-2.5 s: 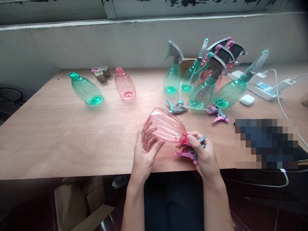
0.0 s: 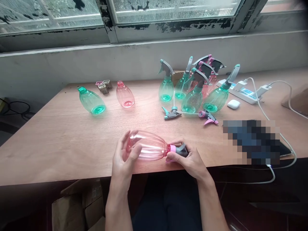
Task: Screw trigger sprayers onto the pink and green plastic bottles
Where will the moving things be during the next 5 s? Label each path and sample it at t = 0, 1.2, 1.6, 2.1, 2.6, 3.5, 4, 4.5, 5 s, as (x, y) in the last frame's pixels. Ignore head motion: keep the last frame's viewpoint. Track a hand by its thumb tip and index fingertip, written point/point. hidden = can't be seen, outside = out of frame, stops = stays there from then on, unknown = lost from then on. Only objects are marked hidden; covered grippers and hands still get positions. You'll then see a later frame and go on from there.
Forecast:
pink plastic bottle: (147, 146) (134, 172) (146, 164) (140, 143) (152, 106) (156, 102) stops
pink and gray trigger sprayer: (180, 151) (182, 181) (191, 170) (145, 127) (153, 89) (158, 83) stops
green plastic bottle: (92, 102) (92, 102) (92, 102) (92, 102) (92, 102) (92, 102) (92, 102) (88, 100) (106, 108)
teal and gray trigger sprayer: (172, 114) (172, 114) (172, 114) (172, 114) (172, 114) (165, 132) (159, 145) (135, 143) (142, 93)
left hand: (140, 141)/(133, 131) (131, 192)/(117, 154) (157, 171)/(142, 141) (150, 149)/(140, 128) (155, 110)/(154, 104) (156, 107)/(154, 99) (100, 100)/(72, 91) (92, 101)/(82, 97) (110, 110)/(104, 102)
right hand: (167, 155)/(169, 148) (189, 155)/(167, 167) (220, 162)/(177, 157) (167, 150)/(166, 132) (158, 138)/(164, 121) (150, 154)/(149, 133) (158, 152)/(150, 142) (139, 147)/(130, 146) (145, 79)/(142, 84)

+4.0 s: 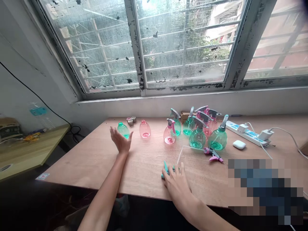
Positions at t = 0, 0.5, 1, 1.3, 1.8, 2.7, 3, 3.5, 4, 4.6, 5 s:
green plastic bottle: (123, 131) (123, 130) (132, 136) (136, 137) (143, 139) (151, 164) (150, 163) (153, 161) (154, 162) (153, 163) (155, 164)
teal and gray trigger sprayer: (168, 171) (151, 163) (159, 129) (159, 128) (156, 139) (171, 166) (170, 163) (174, 162) (176, 165) (177, 168) (180, 169)
left hand: (131, 131)/(118, 125) (125, 130)/(121, 127) (135, 138)/(132, 132) unknown
right hand: (168, 180)/(162, 169) (153, 169)/(146, 167) (161, 122)/(159, 124) (159, 121)/(159, 122) (157, 130)/(157, 134) (160, 173)/(166, 174) (161, 167)/(162, 168) (165, 163)/(166, 163) (165, 167)/(165, 165) (166, 169)/(166, 167) (168, 170)/(168, 169)

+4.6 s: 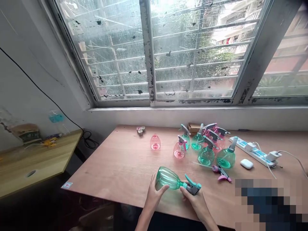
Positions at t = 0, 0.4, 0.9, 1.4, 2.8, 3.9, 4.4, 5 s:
green plastic bottle: (168, 178) (170, 179) (170, 180) (170, 180) (171, 184) (173, 189) (179, 181) (178, 180)
teal and gray trigger sprayer: (193, 187) (195, 187) (195, 187) (194, 187) (194, 190) (200, 193) (206, 188) (204, 187)
left hand: (168, 184)/(162, 170) (170, 187)/(164, 171) (172, 188)/(164, 171) (170, 187)/(163, 171) (173, 188)/(165, 172) (172, 187)/(167, 172) (180, 184)/(174, 172) (178, 182)/(171, 170)
right hand: (181, 186)/(180, 182) (183, 187)/(182, 185) (184, 187)/(182, 184) (183, 187)/(181, 183) (184, 191)/(183, 188) (188, 189)/(189, 189) (194, 183)/(195, 184) (192, 182)/(192, 184)

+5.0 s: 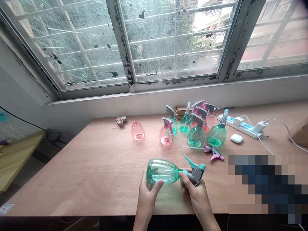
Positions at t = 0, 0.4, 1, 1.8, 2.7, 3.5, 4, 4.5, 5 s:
teal and gray trigger sprayer: (195, 174) (194, 175) (197, 174) (199, 174) (200, 174) (201, 174) (204, 175) (203, 174) (201, 176)
left hand: (162, 175)/(155, 162) (163, 179)/(152, 163) (164, 178)/(157, 163) (167, 184)/(155, 163) stops
right hand: (180, 171)/(181, 173) (179, 172)/(179, 175) (181, 171)/(181, 174) (183, 172)/(184, 174) (185, 171)/(185, 174) (185, 171)/(186, 175) (186, 170)/(188, 174) (187, 170)/(188, 175) (185, 172)/(185, 175)

